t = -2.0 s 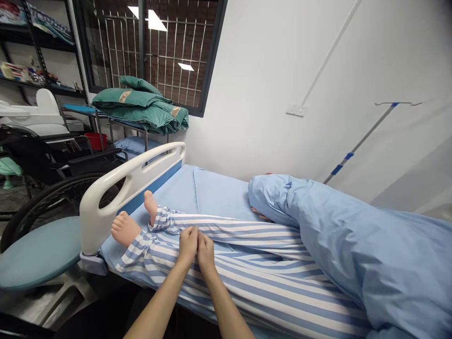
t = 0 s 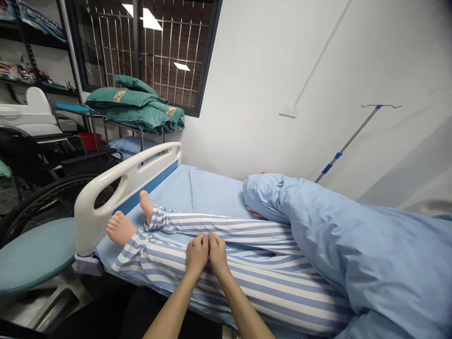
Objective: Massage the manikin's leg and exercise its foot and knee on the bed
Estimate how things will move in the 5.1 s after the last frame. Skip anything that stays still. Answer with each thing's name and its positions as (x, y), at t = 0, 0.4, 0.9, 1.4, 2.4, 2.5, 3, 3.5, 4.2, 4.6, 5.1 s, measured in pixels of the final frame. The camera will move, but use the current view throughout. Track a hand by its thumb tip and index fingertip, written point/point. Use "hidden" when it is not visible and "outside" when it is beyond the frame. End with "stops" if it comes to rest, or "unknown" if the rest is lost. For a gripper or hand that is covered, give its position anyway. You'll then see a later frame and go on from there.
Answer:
left hand: (205, 236)/(207, 245) (207, 237)/(208, 247) (216, 231)/(214, 241) (214, 238)/(215, 247) (220, 235)/(220, 246) (222, 233)/(220, 245) (221, 239)/(222, 251) (224, 243)/(225, 255) (234, 243)/(233, 255) (232, 246)/(234, 256) (234, 248)/(235, 259)
right hand: (210, 231)/(210, 244) (213, 237)/(211, 248) (218, 238)/(216, 249) (218, 238)/(215, 246) (223, 239)/(218, 248) (225, 239)/(218, 247) (224, 238)/(221, 247) (232, 242)/(233, 255) (238, 241)/(236, 252) (240, 241)/(241, 255) (250, 252)/(251, 267)

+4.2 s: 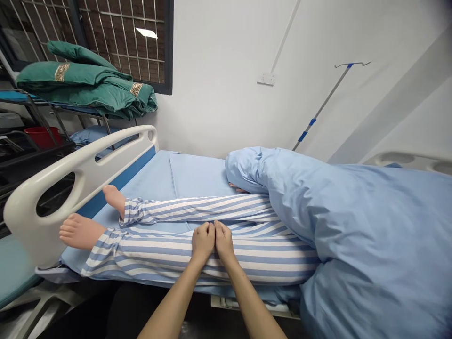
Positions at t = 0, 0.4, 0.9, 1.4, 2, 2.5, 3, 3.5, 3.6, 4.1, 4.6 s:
left hand: (212, 223)/(212, 234) (211, 226)/(214, 234) (213, 227)/(214, 237) (228, 219)/(225, 231) (226, 229)/(227, 241) (226, 228)/(226, 240) (246, 223)/(244, 235) (239, 232)/(240, 240) (238, 232)/(240, 240) (237, 234)/(237, 245) (155, 220)/(151, 232)
right hand: (215, 220)/(215, 231) (216, 220)/(219, 233) (227, 228)/(230, 242) (232, 227)/(231, 239) (237, 222)/(240, 236) (246, 227)/(250, 241) (250, 227)/(250, 239) (251, 222)/(254, 236) (264, 217)/(266, 231) (271, 225)/(274, 238) (266, 227)/(269, 239)

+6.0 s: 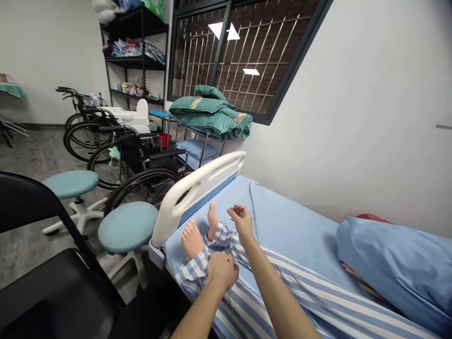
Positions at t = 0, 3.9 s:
manikin's right leg in striped pajamas: (290, 275) (398, 249)
left hand: (233, 263)/(230, 264) outside
right hand: (228, 209)/(233, 207) outside

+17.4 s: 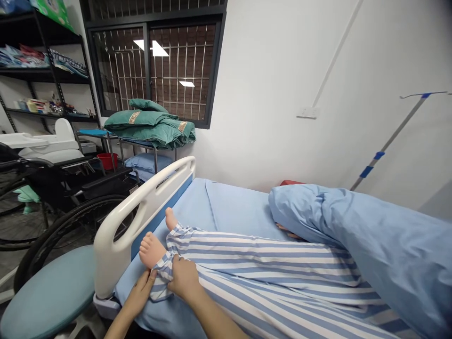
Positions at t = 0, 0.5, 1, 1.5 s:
manikin's left leg in striped pajamas: (254, 309) (256, 313) (259, 317) (260, 317)
left hand: (154, 273)/(156, 267) (155, 275)/(156, 270) (157, 290)/(157, 278) (157, 288)/(156, 274)
right hand: (172, 286)/(174, 264) (166, 289)/(173, 264) (168, 300)/(172, 262) (166, 289)/(172, 263)

